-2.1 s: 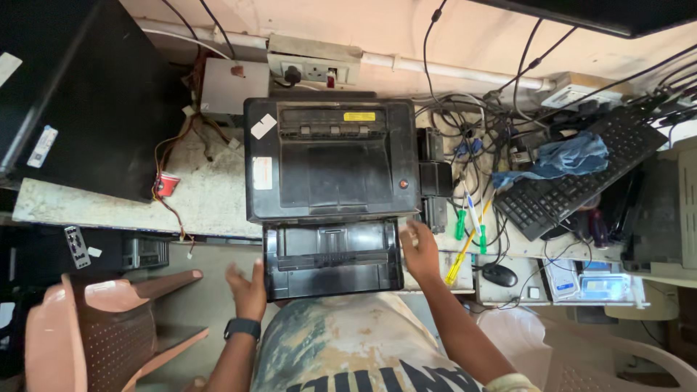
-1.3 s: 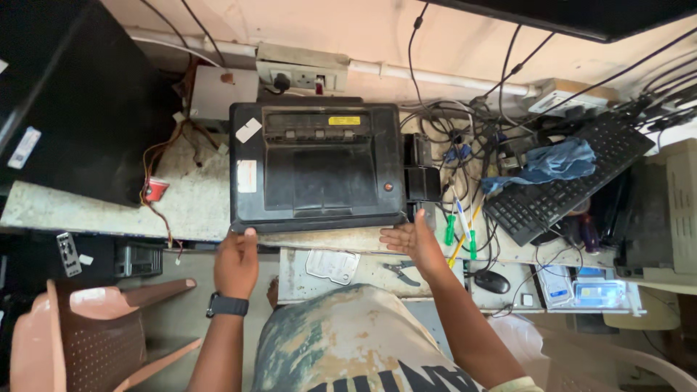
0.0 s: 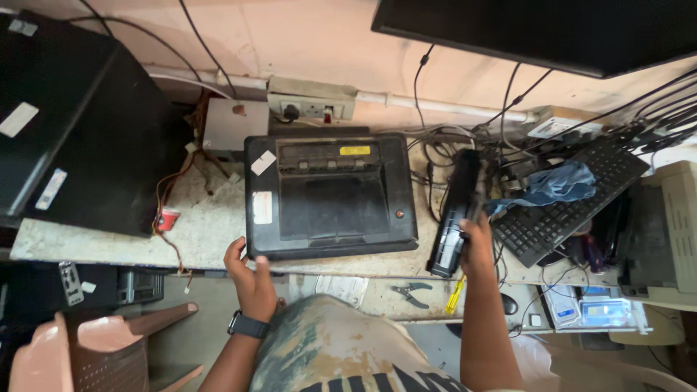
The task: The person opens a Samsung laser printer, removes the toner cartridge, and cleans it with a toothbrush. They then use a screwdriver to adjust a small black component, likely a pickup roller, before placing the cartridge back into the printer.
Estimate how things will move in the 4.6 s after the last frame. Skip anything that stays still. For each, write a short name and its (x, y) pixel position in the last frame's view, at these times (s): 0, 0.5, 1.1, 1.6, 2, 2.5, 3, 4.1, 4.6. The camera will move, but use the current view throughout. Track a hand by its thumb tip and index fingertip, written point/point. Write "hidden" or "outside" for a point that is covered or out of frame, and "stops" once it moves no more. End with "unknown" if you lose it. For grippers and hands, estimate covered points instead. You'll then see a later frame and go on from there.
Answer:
black toner cartridge with green drum: (457, 213) (474, 250) (409, 225) (348, 215) (338, 213) (343, 204) (345, 208) (350, 216) (350, 224)
left hand: (262, 259)/(242, 243) (260, 275)/(276, 286) (247, 289)/(271, 296) (215, 270)/(201, 264) (310, 251)/(296, 188) (308, 232)/(294, 193) (308, 221)/(282, 211) (305, 240)/(292, 203) (304, 241)/(285, 190)
right hand: (462, 223)/(469, 204) (484, 266)/(478, 224) (428, 252)/(423, 191) (372, 237)/(353, 173) (371, 243)/(349, 174) (369, 206)/(390, 137) (368, 181)/(372, 159) (400, 239)/(409, 210) (396, 253)/(415, 215)

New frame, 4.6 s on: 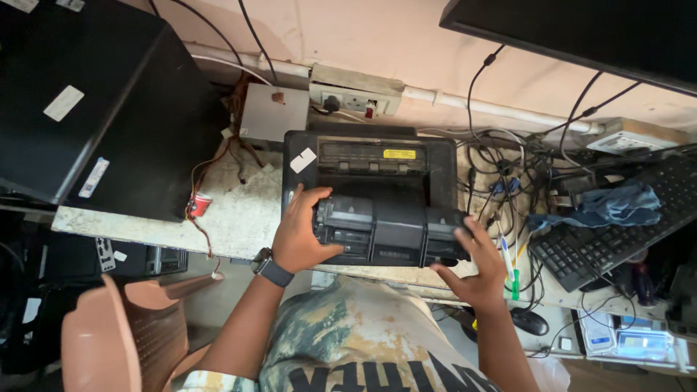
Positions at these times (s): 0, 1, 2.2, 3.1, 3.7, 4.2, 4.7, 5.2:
black toner cartridge with green drum: (392, 232) (392, 236) (395, 229) (395, 220) (389, 238) (384, 246) (379, 248) (383, 253)
white and blue toothbrush: (506, 257) hidden (451, 251) (461, 247) (422, 237) (419, 193) (410, 211) (389, 196)
left hand: (342, 244)/(328, 191) (342, 249)/(335, 201) (336, 231)/(360, 206) (325, 191)/(388, 177) (331, 199)/(396, 184) (329, 213)/(400, 201) (326, 233)/(392, 212) (338, 240)/(399, 210)
right hand: (435, 265)/(460, 230) (513, 221)/(519, 213) (452, 263)/(446, 223) (424, 271)/(429, 258) (440, 233)/(450, 233) (428, 200)/(433, 201) (431, 216)/(430, 216) (418, 190)/(418, 190)

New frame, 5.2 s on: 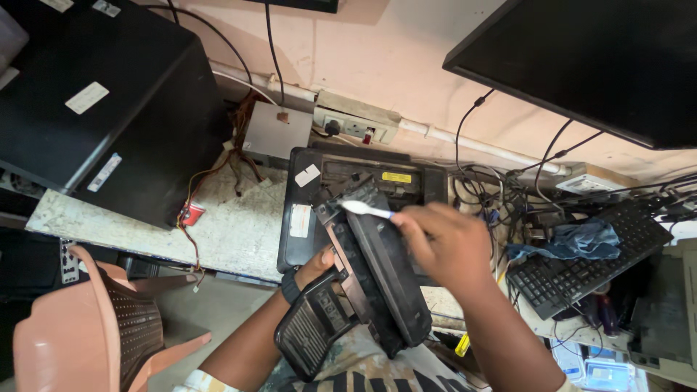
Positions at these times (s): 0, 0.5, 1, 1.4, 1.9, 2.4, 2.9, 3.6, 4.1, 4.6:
black toner cartridge with green drum: (372, 268) (373, 266) (371, 253) (341, 227) (318, 226) (309, 222) (333, 231) (367, 238) (391, 244) (424, 249)
white and blue toothbrush: (381, 213) (397, 200) (380, 223) (390, 275) (420, 284) (423, 279) (464, 274) (465, 258) (550, 257) (550, 257)
left hand: (332, 252)/(388, 228) (328, 249)/(389, 229) (332, 231)/(369, 231) (295, 232)/(333, 194) (274, 239)/(318, 186) (268, 238)/(309, 192) (276, 210)/(307, 194) (303, 209)/(347, 193) (330, 213)/(380, 195) (351, 217)/(400, 205)
right hand: (409, 210)/(408, 209) (414, 196)/(424, 195) (399, 241)/(403, 230) (403, 293)/(408, 289) (427, 295)/(429, 287) (421, 287)/(424, 287) (450, 287)/(453, 278) (446, 264)/(453, 253) (479, 261)/(495, 237) (434, 292)/(496, 243)

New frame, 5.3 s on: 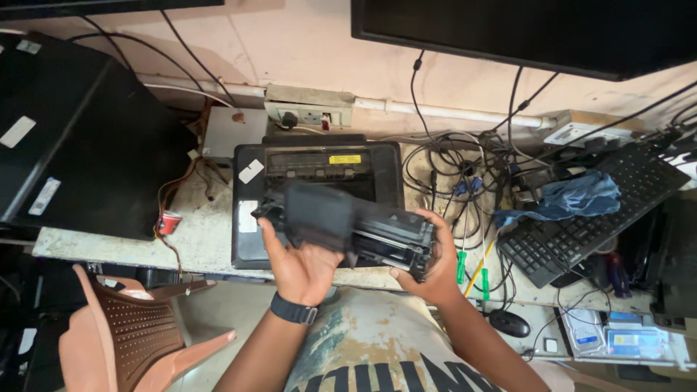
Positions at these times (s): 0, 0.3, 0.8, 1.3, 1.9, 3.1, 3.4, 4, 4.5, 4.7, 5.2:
black toner cartridge with green drum: (346, 228) (330, 221) (352, 240) (367, 237) (386, 227) (349, 247) (349, 246) (320, 240) (307, 230) stops
white and blue toothbrush: (426, 206) (426, 206) (426, 206) (426, 206) (426, 206) (426, 206) (426, 206) (426, 206) (426, 206) (431, 231) (436, 212)
left hand: (258, 221)/(315, 195) (327, 233)/(290, 200) (377, 270)/(319, 206) (371, 263)/(364, 221) (329, 246)/(297, 200) (337, 278)/(321, 216) (340, 283)/(321, 208) (326, 264)/(293, 212) (309, 253)/(282, 208) (314, 249)/(294, 212) (317, 252)/(287, 207)
right hand: (394, 270)/(419, 211) (381, 271)/(406, 210) (360, 299)/(400, 198) (349, 279)/(395, 208) (402, 280)/(461, 219) (406, 265)/(430, 218) (406, 259)/(433, 207) (329, 272)/(351, 226) (444, 240)/(464, 230) (433, 249)/(445, 246) (447, 239)/(450, 230)

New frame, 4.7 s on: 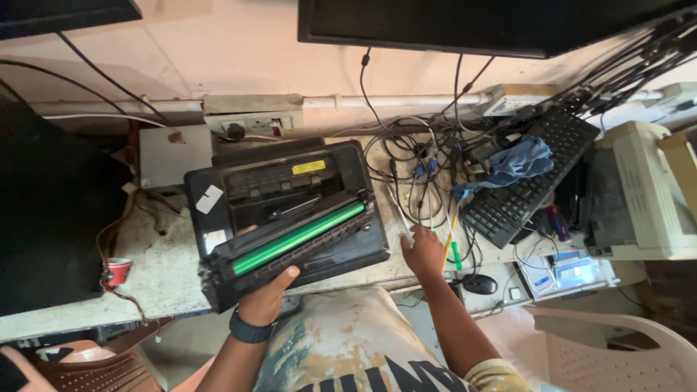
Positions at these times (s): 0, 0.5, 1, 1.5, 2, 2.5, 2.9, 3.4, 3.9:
black toner cartridge with green drum: (288, 248) (284, 249) (277, 241) (272, 250) (274, 247) (269, 246) (248, 240) (319, 267) (374, 260)
white and blue toothbrush: (404, 223) (409, 204) (308, 260) (327, 226) (326, 218) (313, 266) (423, 194) (422, 203) (421, 216)
left hand: (295, 268)/(265, 235) (300, 271)/(257, 232) (298, 261)/(243, 228) (301, 265)/(244, 235) (301, 263)/(244, 234) (295, 262)/(234, 236) (248, 263)/(231, 247) (311, 291)/(294, 259) (362, 269)/(336, 225)
right hand: (402, 236)/(412, 231) (413, 224)/(414, 215) (338, 262)/(330, 253) (354, 235)/(348, 226) (350, 232)/(345, 220) (344, 274)/(335, 263) (425, 209)/(426, 200) (408, 214)/(410, 196) (415, 311)/(402, 263)

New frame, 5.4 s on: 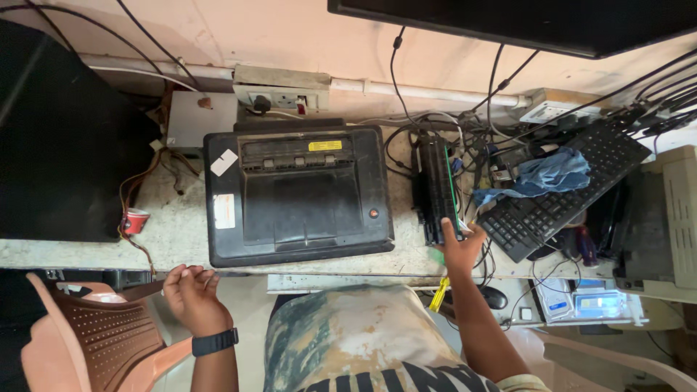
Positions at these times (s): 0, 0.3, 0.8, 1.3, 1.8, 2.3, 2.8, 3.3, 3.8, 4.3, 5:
black Samsung laser printer: (298, 195) (298, 195) (301, 193) (316, 245) (319, 241) (312, 215) (311, 161) (306, 153) stops
black toner cartridge with green drum: (438, 188) (432, 192) (432, 192) (432, 192) (432, 192) (432, 192) (432, 192) (437, 196) (431, 184) (487, 230) (362, 208)
left hand: (186, 273)/(182, 268) (202, 260)/(207, 244) (219, 224)/(241, 216) (226, 284)/(242, 271) (210, 288)/(230, 285) (215, 228)/(214, 211) (211, 143)/(219, 135) (172, 192)/(189, 176) (222, 249)/(213, 236) (315, 260)/(315, 246) (347, 260)/(310, 179)
right hand: (446, 221)/(466, 223) (446, 231)/(464, 226) (378, 210)/(374, 201) (398, 261)/(386, 256) (418, 263)/(395, 258) (418, 212)/(416, 201) (409, 140)/(408, 134) (429, 206)/(456, 194) (416, 202)/(454, 189) (493, 239)/(477, 234) (386, 218)/(362, 210)

